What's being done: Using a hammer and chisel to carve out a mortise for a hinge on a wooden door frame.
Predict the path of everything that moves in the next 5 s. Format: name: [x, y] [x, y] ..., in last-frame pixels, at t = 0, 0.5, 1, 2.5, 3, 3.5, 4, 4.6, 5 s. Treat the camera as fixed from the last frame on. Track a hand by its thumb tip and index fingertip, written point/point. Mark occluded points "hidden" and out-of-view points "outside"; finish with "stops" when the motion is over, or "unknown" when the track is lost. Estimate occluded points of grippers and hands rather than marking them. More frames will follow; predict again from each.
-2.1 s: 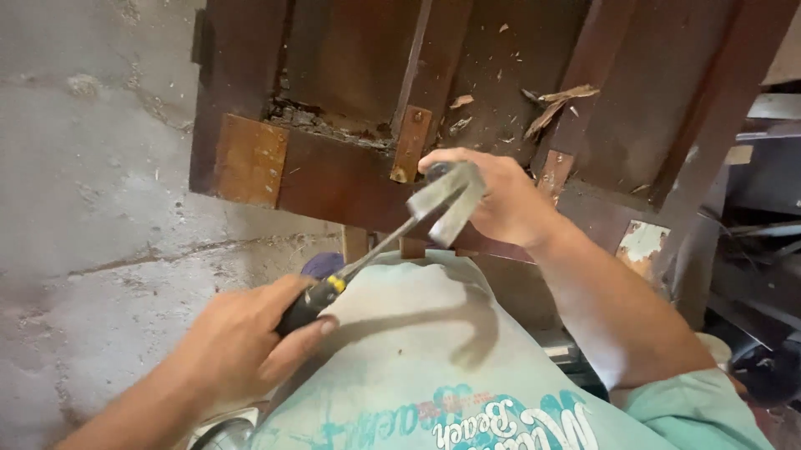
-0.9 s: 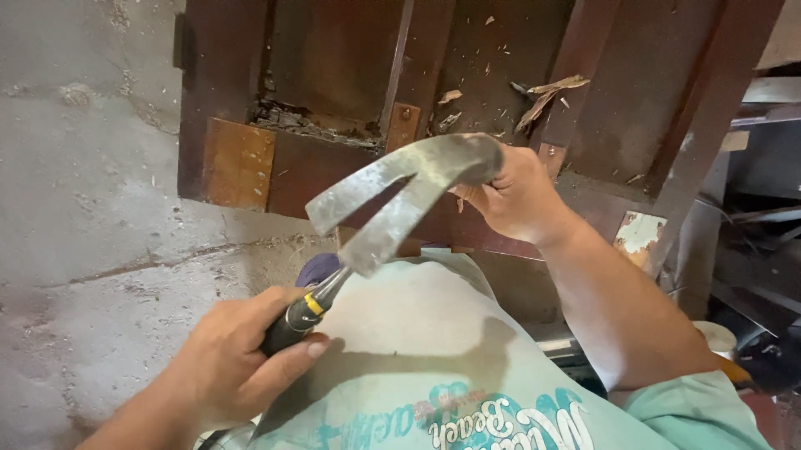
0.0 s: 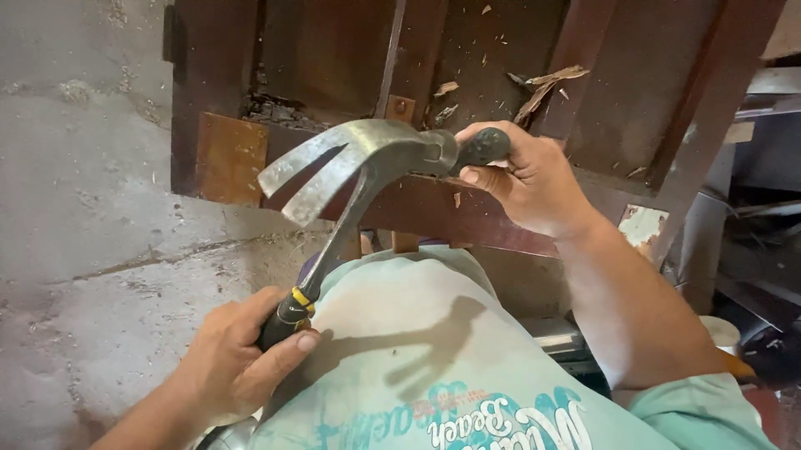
claw hammer with black and yellow grip: [335, 244] [393, 223] [381, 244] [346, 254] [361, 252] [404, 260] [398, 249] [379, 257] [314, 233]
black-handled chisel: [479, 149] hidden hidden [501, 166] [502, 166] hidden hidden hidden [536, 149]
left hand: [307, 338]/[304, 314] [346, 318]/[323, 300] [345, 334]/[326, 315] [324, 342]/[314, 326] [332, 339]/[316, 329] [353, 347]/[346, 314] [361, 326]/[340, 314] [342, 324]/[323, 310] [302, 319]/[285, 322]
right hand: [462, 172]/[460, 146] [454, 178]/[448, 166] [461, 181]/[448, 165] [489, 183]/[482, 161] [484, 184]/[481, 160] [486, 194]/[471, 181] [496, 196]/[471, 175] [484, 202]/[470, 178] [532, 163]/[533, 134]

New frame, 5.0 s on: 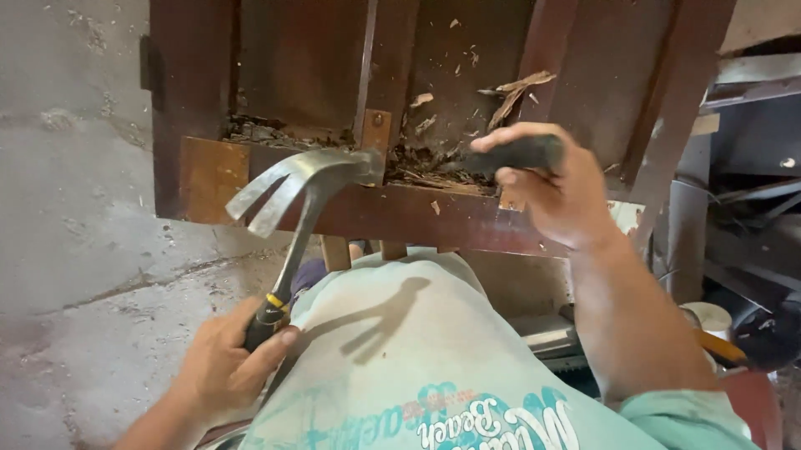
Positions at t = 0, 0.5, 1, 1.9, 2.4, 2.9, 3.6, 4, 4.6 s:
claw hammer with black and yellow grip: [298, 247] [313, 256] [330, 267] [362, 301] [375, 269] [370, 269] [355, 270] [321, 278] [403, 341]
black-handled chisel: [498, 156] [479, 172] [471, 191] [462, 191] [458, 192] [464, 182] [472, 169] [484, 176] [361, 297]
left hand: [290, 332]/[274, 336] [301, 336]/[281, 337] [310, 349]/[295, 340] [314, 362]/[308, 340] [337, 336]/[316, 319] [330, 332]/[307, 315] [319, 333]/[308, 310] [290, 347]/[287, 326] [331, 368]/[319, 333]
right hand: [495, 169]/[494, 143] [471, 188]/[463, 168] [454, 210]/[446, 186] [454, 216]/[445, 191] [459, 214]/[446, 190] [472, 210]/[443, 186] [469, 192]/[450, 168] [486, 190]/[485, 165] [384, 373]/[382, 325]

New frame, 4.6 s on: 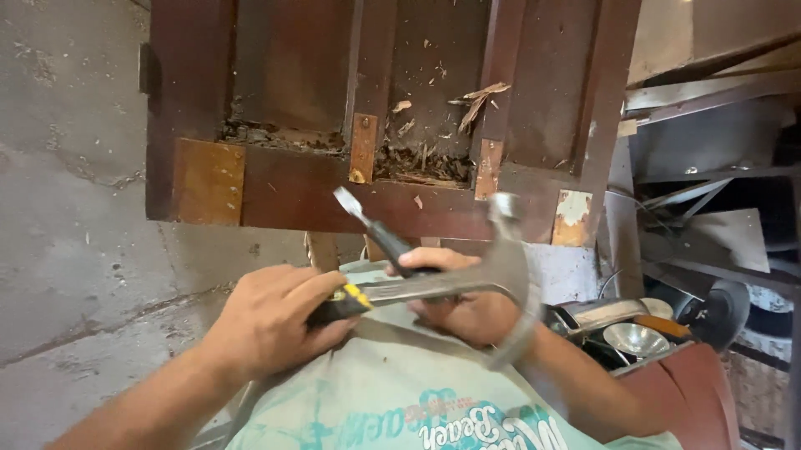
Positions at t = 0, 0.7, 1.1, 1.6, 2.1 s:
claw hammer with black and yellow grip: [419, 289] [619, 332] [639, 330] [545, 308] [525, 309]
black-handled chisel: [386, 240] [531, 260] [499, 244] [494, 120] [476, 117]
left hand: [355, 322]/[341, 289] [571, 276]/[582, 268] [496, 252]/[511, 234] [506, 153]/[484, 140] [494, 145]/[483, 120]
right hand: [411, 307]/[407, 262] [566, 316]/[565, 323] [608, 302]/[574, 294] [535, 317]/[520, 305] [507, 338]/[505, 330]

